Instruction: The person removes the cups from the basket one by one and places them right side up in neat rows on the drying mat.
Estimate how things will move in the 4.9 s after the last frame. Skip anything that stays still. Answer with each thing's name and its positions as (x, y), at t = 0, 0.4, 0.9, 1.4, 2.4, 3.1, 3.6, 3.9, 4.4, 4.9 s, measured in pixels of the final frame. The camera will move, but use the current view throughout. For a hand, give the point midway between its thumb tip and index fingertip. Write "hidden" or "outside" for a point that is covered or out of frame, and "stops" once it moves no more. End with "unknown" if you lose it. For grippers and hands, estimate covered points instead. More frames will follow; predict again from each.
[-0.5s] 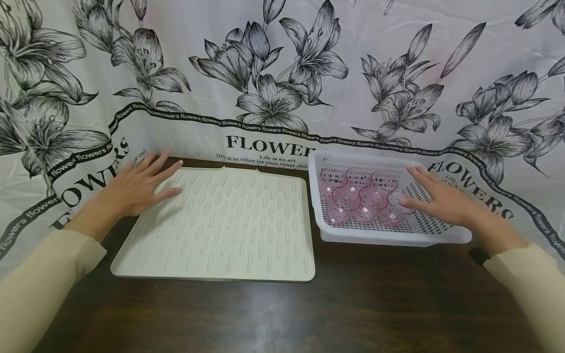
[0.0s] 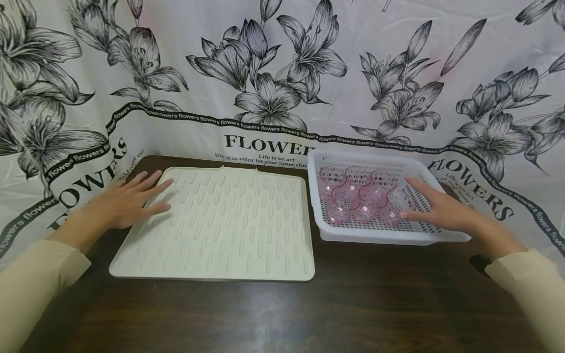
pink transparent cup: (396, 206) (396, 206) (396, 206) (396, 206) (402, 203) (404, 190) (389, 173) (370, 170) (338, 172) (310, 184)
left hand: (163, 193) (163, 206) (164, 210) (162, 211) (160, 213) unknown
right hand: (399, 194) (395, 200) (394, 200) (393, 201) (401, 201) (406, 185) (389, 171) (370, 167) (338, 166) (306, 177)

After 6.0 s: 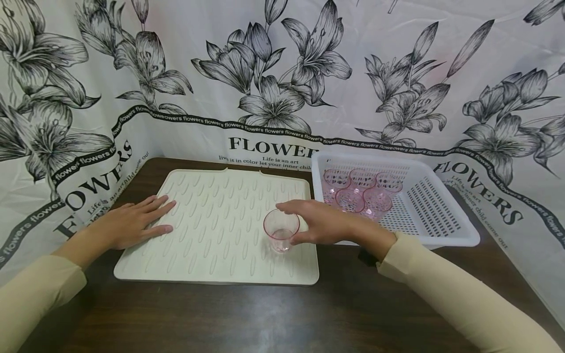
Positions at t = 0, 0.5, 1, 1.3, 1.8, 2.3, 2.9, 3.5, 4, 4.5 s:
right hand: (276, 225) (274, 229) (302, 197) (333, 167) (373, 159) (393, 163) (388, 177) (384, 183) (385, 182) (393, 171)

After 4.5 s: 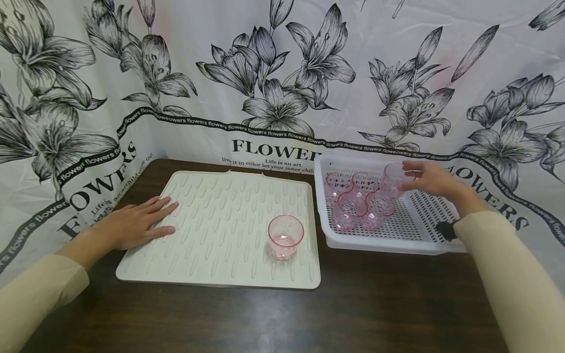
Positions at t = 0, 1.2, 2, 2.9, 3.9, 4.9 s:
pink transparent cup: (395, 180) (365, 159) (315, 167) (288, 189) (281, 197) (288, 198)
right hand: (396, 175) (365, 151) (313, 158) (283, 181) (277, 192) (329, 162)

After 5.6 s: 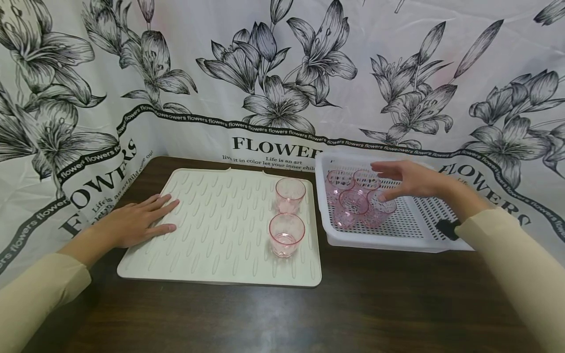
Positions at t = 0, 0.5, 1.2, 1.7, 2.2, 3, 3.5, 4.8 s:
pink transparent cup: (379, 207) (379, 207) (380, 208) (380, 208) (381, 205) (378, 194) (374, 187) (297, 173)
right hand: (371, 183) (377, 195) (377, 201) (378, 205) (377, 203) (375, 189) (374, 180) (293, 169)

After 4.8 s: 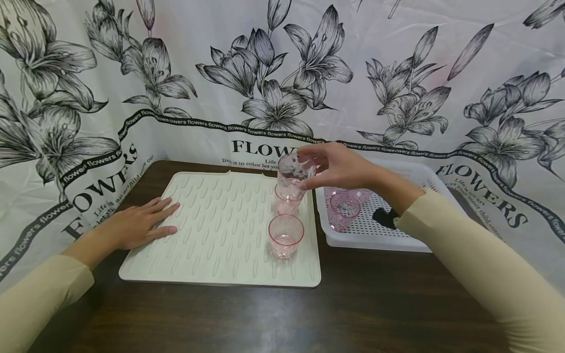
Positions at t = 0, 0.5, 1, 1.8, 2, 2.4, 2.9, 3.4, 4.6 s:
pink transparent cup: (295, 175) (258, 196) (243, 216) (237, 230) stops
right hand: (292, 170) (252, 193) (237, 214) (231, 226) (230, 224) (235, 206) (302, 160) (341, 158) (359, 180)

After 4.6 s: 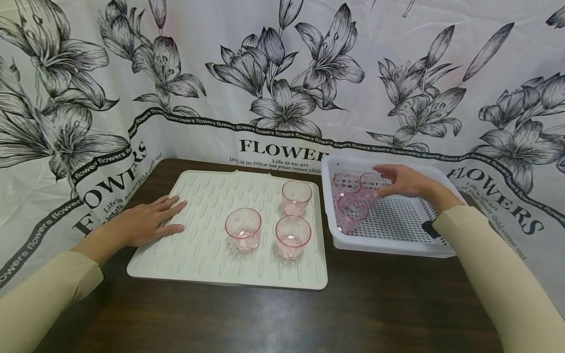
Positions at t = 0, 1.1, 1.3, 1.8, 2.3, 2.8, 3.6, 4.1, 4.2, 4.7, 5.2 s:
pink transparent cup: (373, 187) (374, 187) (375, 184) (374, 168) (352, 155) (312, 156) (263, 174) (254, 186) (252, 187) (251, 192) (255, 192)
right hand: (368, 182) (370, 183) (373, 178) (372, 160) (349, 147) (308, 148) (257, 167) (247, 182) (246, 184) (245, 186) (245, 180)

